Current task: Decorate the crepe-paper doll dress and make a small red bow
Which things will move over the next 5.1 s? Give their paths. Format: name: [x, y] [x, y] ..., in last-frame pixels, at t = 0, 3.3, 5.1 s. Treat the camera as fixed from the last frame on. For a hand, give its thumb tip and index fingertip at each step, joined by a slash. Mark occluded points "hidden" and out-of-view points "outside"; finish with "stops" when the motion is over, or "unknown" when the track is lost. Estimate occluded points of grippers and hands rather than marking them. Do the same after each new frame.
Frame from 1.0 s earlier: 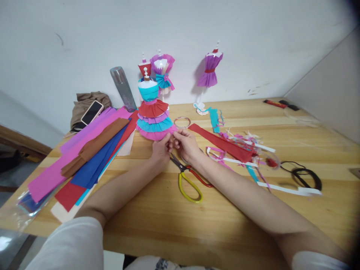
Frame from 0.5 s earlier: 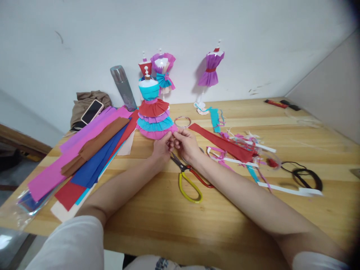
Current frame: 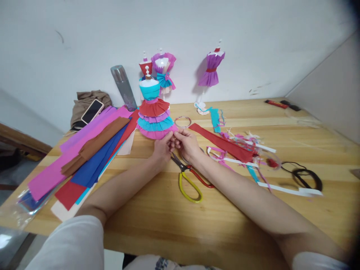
scissors with red and yellow handles: [187, 176] [187, 176] [202, 138]
right hand: [170, 131]/[176, 135] [175, 134]/[177, 134] [194, 149]/[196, 142]

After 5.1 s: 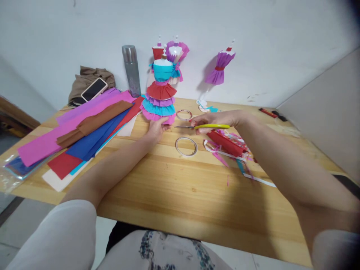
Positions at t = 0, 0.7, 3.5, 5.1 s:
scissors with red and yellow handles: [202, 127] [192, 118] [191, 120] [192, 137]
left hand: [169, 117]/[166, 114] [168, 118]/[166, 116] [168, 119]/[167, 117] [184, 133]/[179, 133]
right hand: [194, 136]/[196, 131] [187, 128]/[185, 126] [189, 130]/[185, 125] [185, 129]/[183, 139]

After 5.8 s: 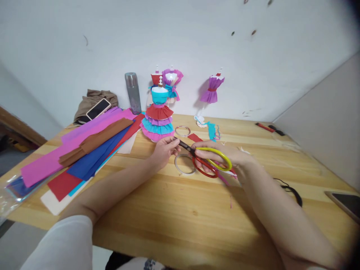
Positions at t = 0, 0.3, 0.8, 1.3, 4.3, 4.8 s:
scissors with red and yellow handles: [203, 158] [210, 158] [191, 186] [173, 189] [171, 193] [171, 193]
left hand: [182, 139]/[177, 143] [187, 138]/[179, 141] [156, 103]/[153, 122] [190, 154]/[184, 157] [176, 162]/[176, 166] [181, 164]/[177, 164]

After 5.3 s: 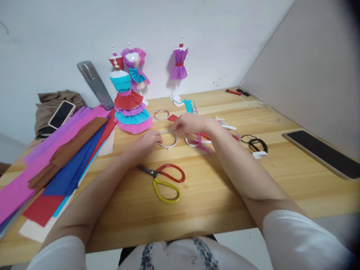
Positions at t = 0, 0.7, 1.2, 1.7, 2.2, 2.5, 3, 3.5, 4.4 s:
left hand: [158, 142]/[159, 147] [164, 139]/[162, 139] [162, 137]/[161, 140] [160, 130]/[160, 139] [162, 134]/[159, 136] [160, 136]/[159, 138] [157, 140]/[158, 142] [156, 139]/[156, 141] [160, 137]/[160, 134]
right hand: [183, 132]/[176, 135] [173, 137]/[170, 138] [175, 135]/[172, 137] [178, 131]/[173, 133] [173, 130]/[162, 129] [171, 132]/[162, 132] [174, 139]/[168, 142] [180, 126]/[174, 128] [181, 139]/[179, 138]

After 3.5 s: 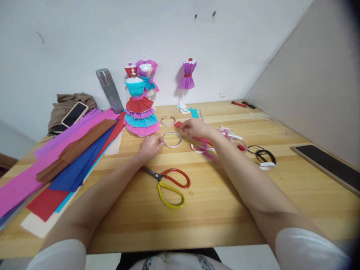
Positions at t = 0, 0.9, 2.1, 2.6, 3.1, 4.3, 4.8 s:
thin white tape roll: [172, 140] [175, 140] [176, 145] [178, 146] [179, 146] [179, 144] [179, 148]
red crepe paper strip: [194, 133] [194, 133] [199, 133] [202, 134] [199, 144] [200, 147] [198, 147]
left hand: [162, 143]/[162, 145] [166, 141]/[166, 138] [169, 151]/[169, 152] [168, 151]/[170, 152] [170, 149]/[171, 146] [173, 146]/[172, 144] [176, 152]/[173, 148]
right hand: [186, 132]/[180, 133] [187, 145]/[185, 144] [199, 126]/[193, 125] [195, 127]/[193, 128] [186, 139]/[186, 141] [185, 145]/[185, 144] [183, 152]/[186, 149]

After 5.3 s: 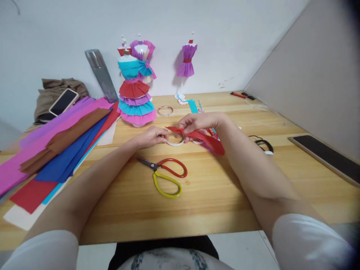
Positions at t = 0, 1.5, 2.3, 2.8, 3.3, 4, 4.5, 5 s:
scissors with red and yellow handles: [162, 173] [162, 173] [162, 173] [162, 173] [162, 173] [174, 168] [202, 137] [194, 142]
red crepe paper strip: [197, 137] [167, 118] [162, 119] [150, 108] [147, 113] [133, 122] [137, 128] [144, 131]
left hand: [168, 142]/[166, 143] [169, 109]/[163, 107] [164, 112]/[161, 113] [166, 109]/[162, 116] [162, 112]/[160, 122] [152, 120]/[147, 130] [153, 125]/[154, 136] [159, 125]/[160, 138]
right hand: [183, 138]/[184, 135] [168, 123]/[171, 120] [171, 125]/[171, 124] [173, 121]/[176, 122] [175, 145]/[176, 145] [179, 171]/[166, 165] [183, 141]/[189, 134] [181, 149]/[186, 144]

